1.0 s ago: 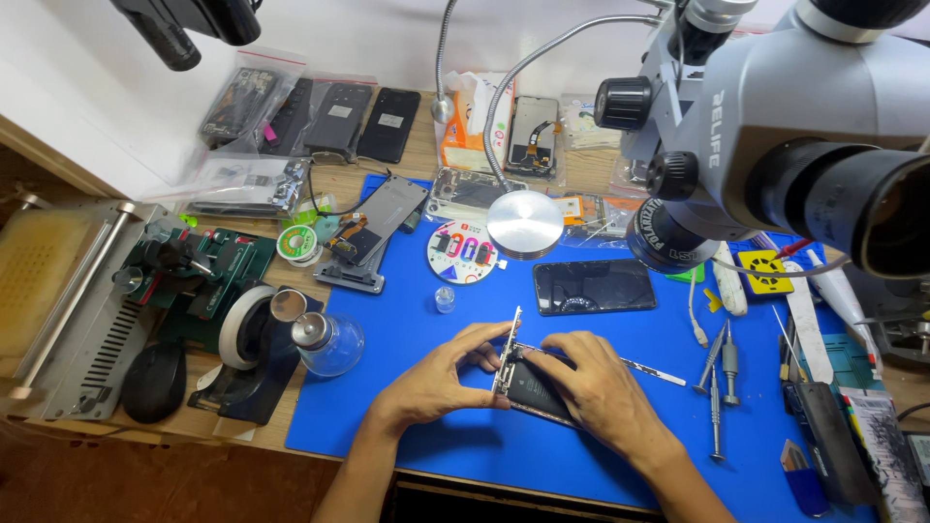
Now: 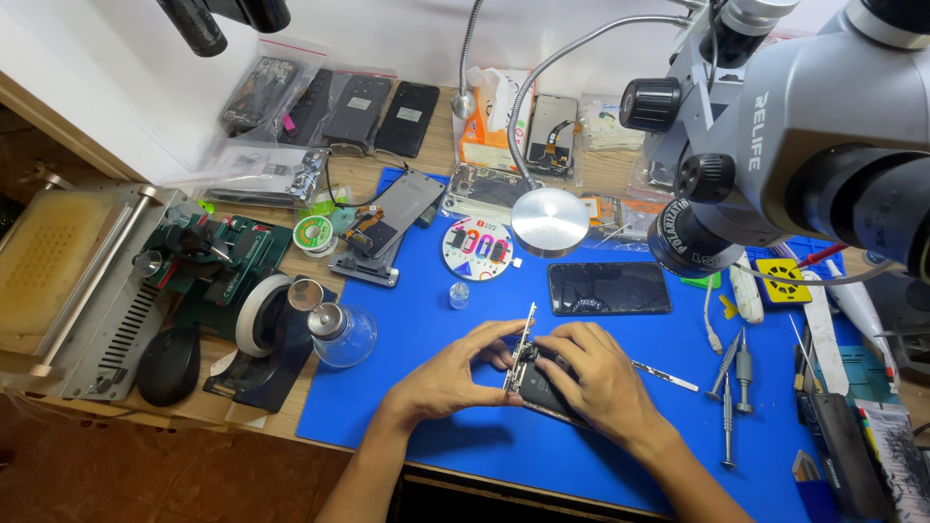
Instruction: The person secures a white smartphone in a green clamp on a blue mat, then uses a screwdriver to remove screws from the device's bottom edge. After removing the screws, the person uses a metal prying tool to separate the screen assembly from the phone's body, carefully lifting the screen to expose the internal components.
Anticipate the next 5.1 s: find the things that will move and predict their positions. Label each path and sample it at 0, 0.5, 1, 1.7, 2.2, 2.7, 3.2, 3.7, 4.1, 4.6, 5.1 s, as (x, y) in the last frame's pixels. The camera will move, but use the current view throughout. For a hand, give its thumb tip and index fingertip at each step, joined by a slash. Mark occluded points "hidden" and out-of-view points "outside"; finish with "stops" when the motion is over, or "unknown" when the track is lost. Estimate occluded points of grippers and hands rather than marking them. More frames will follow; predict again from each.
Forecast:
white phone screen assembly: (520, 347) (505, 342) (506, 340) (508, 342) (508, 342) (510, 344) (509, 343) (509, 344) (508, 344) (473, 327) (531, 354)
left hand: (521, 411)/(531, 332) (518, 408)/(529, 331) (523, 406)/(531, 329) (520, 408)/(529, 331) (519, 411)/(531, 332) (518, 412)/(529, 333) (519, 412)/(531, 332) (519, 411)/(531, 332) (522, 411)/(532, 333) (498, 407)/(511, 329) (519, 387)/(577, 371)
right hand: (542, 371)/(540, 347) (576, 356)/(566, 342) (607, 369)/(600, 369) (531, 330)/(543, 355) (547, 322)/(542, 347) (534, 335)/(540, 358) (542, 312)/(538, 339) (539, 317)/(535, 343) (547, 307)/(541, 336) (602, 338)/(591, 339) (608, 393)/(590, 388)

